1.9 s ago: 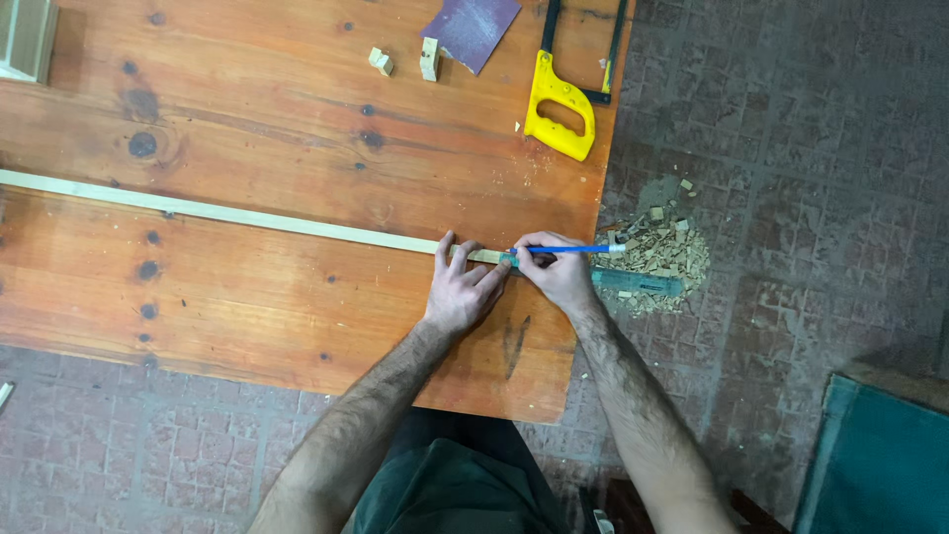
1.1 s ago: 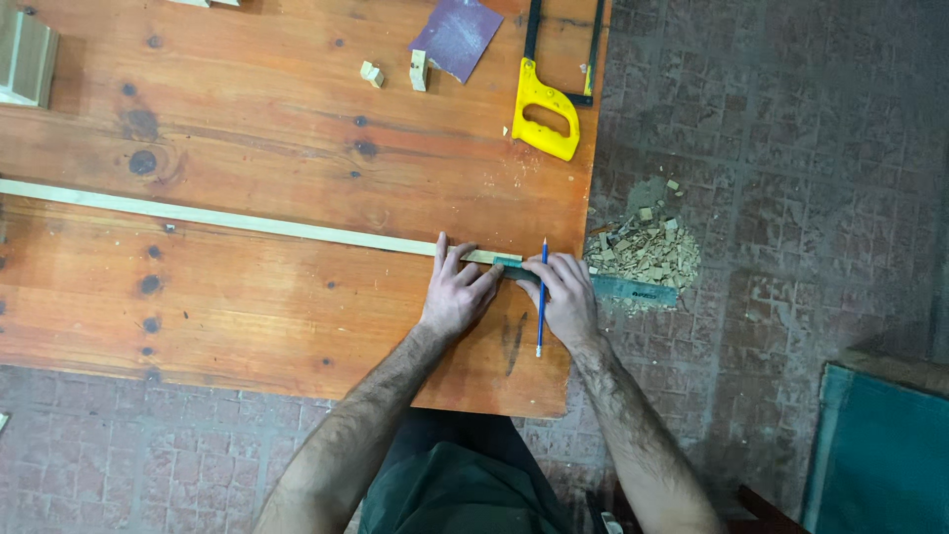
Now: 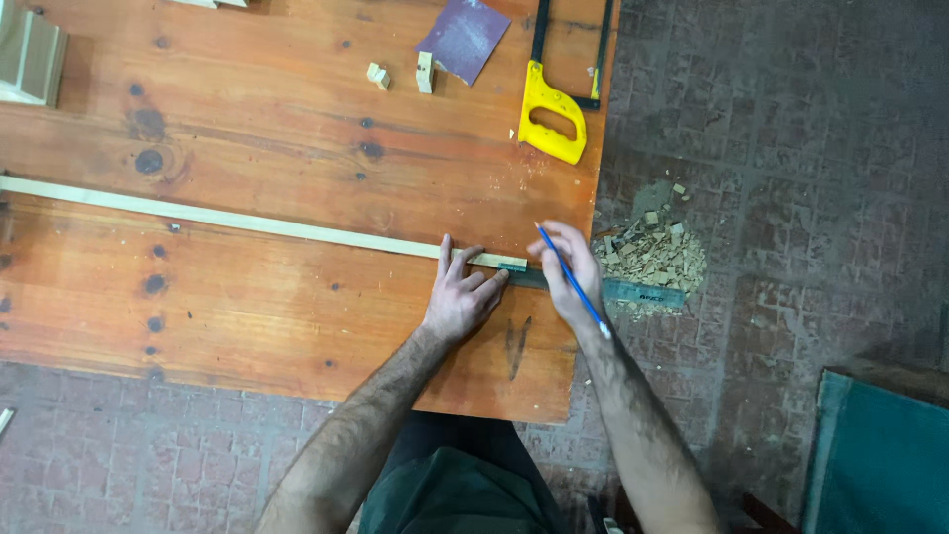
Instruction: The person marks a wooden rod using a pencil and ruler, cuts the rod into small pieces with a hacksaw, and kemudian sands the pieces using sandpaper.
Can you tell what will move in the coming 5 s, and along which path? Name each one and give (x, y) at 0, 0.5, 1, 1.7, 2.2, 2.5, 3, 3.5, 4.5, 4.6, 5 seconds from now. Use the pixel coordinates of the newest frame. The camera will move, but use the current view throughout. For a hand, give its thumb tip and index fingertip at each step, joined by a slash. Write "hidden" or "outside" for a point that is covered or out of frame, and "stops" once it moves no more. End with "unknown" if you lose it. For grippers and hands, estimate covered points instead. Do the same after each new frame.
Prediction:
translucent teal ruler: (593, 286) (594, 284) (592, 282) (594, 281) (591, 281) (591, 279) (590, 280) (572, 296) (495, 254) stops
blue pencil: (572, 279) (564, 261) (564, 256) (563, 257) (561, 256) (561, 256) (587, 271) (547, 296) (576, 284) (571, 288) (559, 302)
left hand: (500, 279)/(505, 273) (500, 277)/(505, 271) (501, 276)/(506, 270) (500, 276)/(507, 270) (500, 276)/(506, 270) (500, 275)/(507, 270) (502, 277)/(506, 271) (485, 275)/(492, 262) (496, 283)/(497, 239) stops
right hand: (545, 251)/(541, 226) (515, 259)/(514, 251) (513, 257)/(515, 251) (512, 259)/(515, 252) (512, 258)/(514, 252) (512, 257)/(514, 251) (542, 246)/(534, 243) (525, 289)/(538, 271) (545, 247)/(539, 241) (544, 253)/(544, 239) (524, 271)/(526, 263)

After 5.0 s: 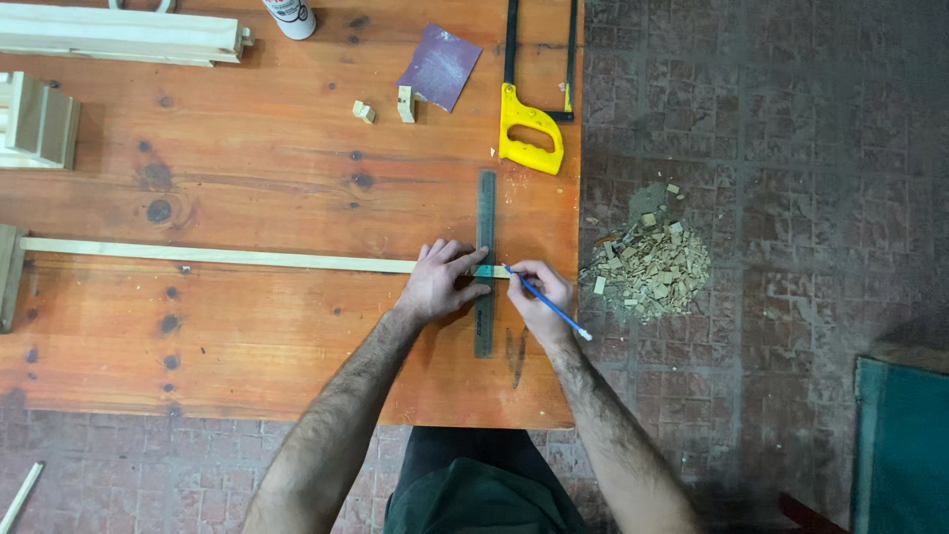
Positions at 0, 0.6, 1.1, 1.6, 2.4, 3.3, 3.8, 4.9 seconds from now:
translucent teal ruler: (485, 264) (485, 265) (483, 266) (484, 267) (483, 268) (483, 270) (436, 223) (357, 149)
blue pencil: (549, 303) (533, 307) (527, 315) (523, 328) (518, 323) (522, 344) (562, 330) (404, 158)
left hand: (488, 290)/(485, 251) (488, 291)/(486, 251) (488, 292)/(487, 253) (487, 293)/(487, 253) (486, 294)/(487, 254) (485, 296)/(486, 255) (425, 252)/(433, 232) (408, 272)/(415, 239)
right hand: (513, 276)/(513, 269) (508, 281)/(510, 277) (504, 286)/(503, 283) (502, 296)/(501, 290) (498, 288)/(498, 284) (497, 309)/(498, 307) (552, 295)/(549, 285) (480, 151)/(505, 132)

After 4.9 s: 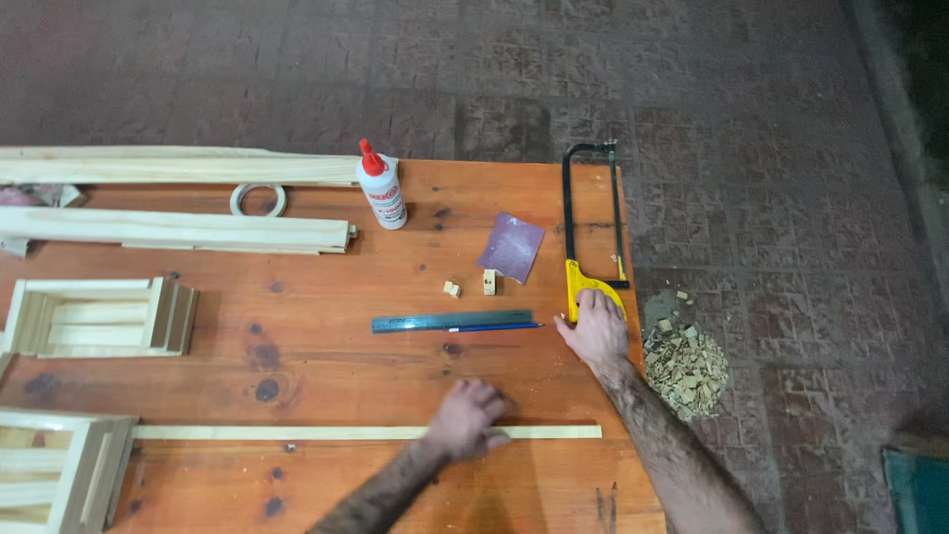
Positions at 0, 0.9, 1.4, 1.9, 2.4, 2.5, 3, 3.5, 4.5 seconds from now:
long thin wooden rod: (368, 433) (417, 432) (456, 436) (466, 423) (469, 443) (468, 441) (460, 435) stops
yellow-handled hacksaw: (595, 243) (707, 373) (771, 495) (766, 501) (761, 506) (758, 505) (755, 506) (762, 514) (756, 497)
left hand: (509, 440)/(511, 406) (588, 449)/(586, 435) (641, 466)/(643, 444) (671, 456)/(653, 437) (685, 453)/(663, 437) (685, 453)/(663, 437) (673, 448)/(652, 433) stops
right hand: (557, 318)/(581, 303) (709, 429)/(707, 448) outside outside outside outside outside outside outside

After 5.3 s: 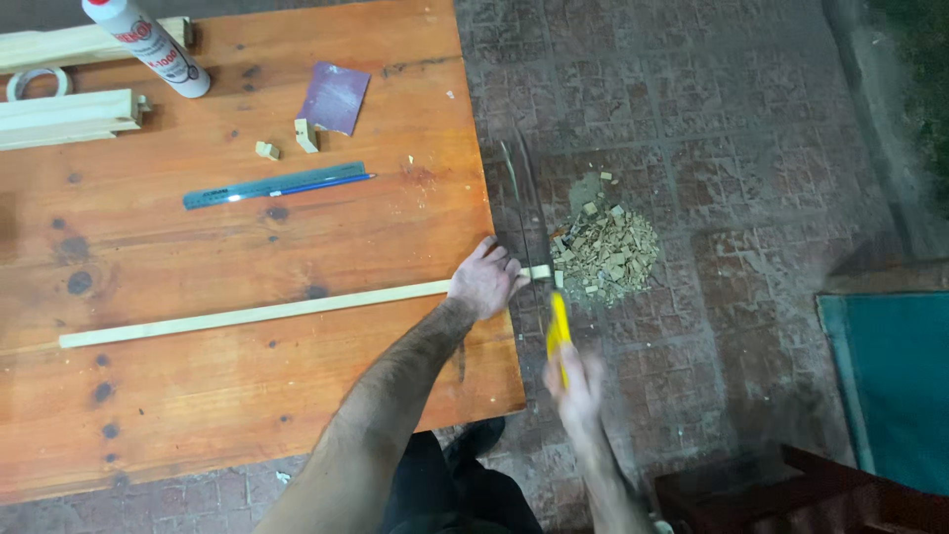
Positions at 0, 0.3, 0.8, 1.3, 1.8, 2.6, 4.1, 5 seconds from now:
long thin wooden rod: (305, 307) (306, 309) (305, 310) (303, 310) (301, 311) (300, 313) (305, 333) (316, 360)
yellow-handled hacksaw: (543, 268) (537, 247) (546, 280) (545, 283) (545, 282) (537, 239) (601, 306) (573, 310)
left hand: (525, 282)/(508, 273) (524, 283)/(508, 276) (531, 279)/(510, 277) (530, 279)/(508, 276) (527, 281)/(509, 275) (522, 285)/(508, 277) (523, 314)/(519, 306) (527, 323)/(524, 306)
right hand: (567, 343)/(557, 382) (565, 308)/(554, 351) (570, 353)/(562, 393) (572, 363)/(567, 397) (570, 359)/(554, 404) (563, 302)/(545, 344) (620, 404)/(615, 434) (592, 397)/(587, 425)

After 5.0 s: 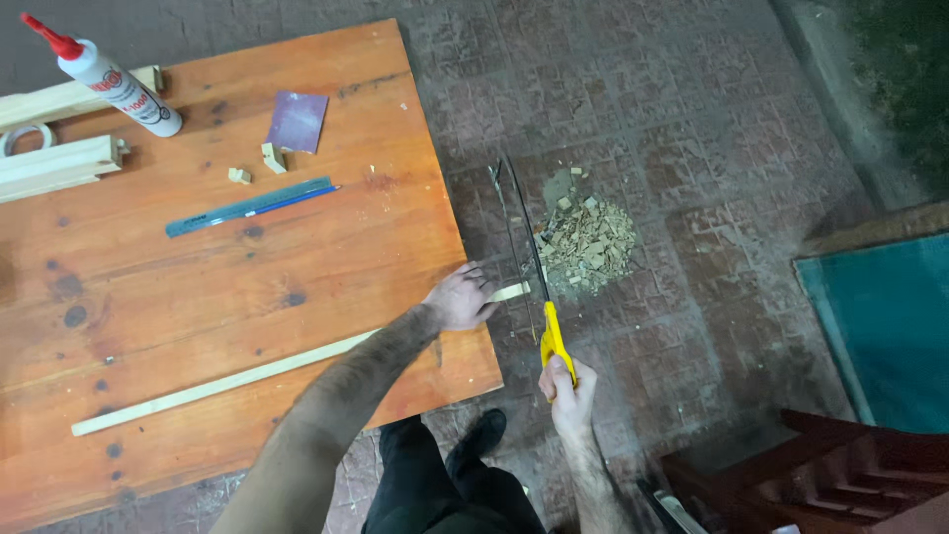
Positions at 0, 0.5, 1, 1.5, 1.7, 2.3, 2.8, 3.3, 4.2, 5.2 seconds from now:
yellow-handled hacksaw: (531, 282) (517, 285) (513, 286) (515, 299) (498, 260) (525, 329) (514, 282) (518, 270) (523, 324) (509, 287)
left hand: (497, 304)/(493, 289) (495, 322)/(487, 304) (499, 322)/(485, 308) (499, 320)/(485, 308) (499, 318)/(484, 307) (501, 314)/(484, 304) (501, 314)/(488, 303) stops
right hand: (556, 358)/(556, 386) (547, 357)/(546, 392) (539, 355)/(537, 391) (546, 369)/(537, 408) (531, 326)/(523, 367) (562, 412)/(552, 454) (545, 358)/(534, 365) (553, 338)/(534, 370) (558, 398)/(548, 444) (531, 343)/(533, 372)

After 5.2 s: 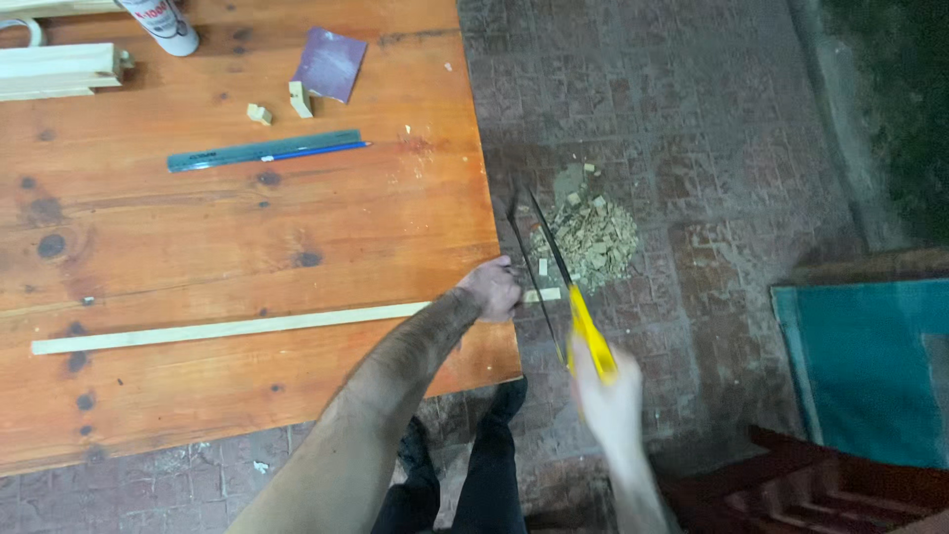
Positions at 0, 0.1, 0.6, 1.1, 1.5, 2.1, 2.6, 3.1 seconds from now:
yellow-handled hacksaw: (558, 282) (536, 244) (548, 279) (563, 311) (562, 326) (553, 285) (565, 331) (552, 297)
right hand: (576, 344)/(574, 375) (543, 291)/(543, 318) (561, 353)/(557, 369) (583, 392)/(584, 423) (577, 395)/(575, 399) (564, 364)/(565, 386) (577, 418)/(584, 452) (588, 374)/(574, 378)

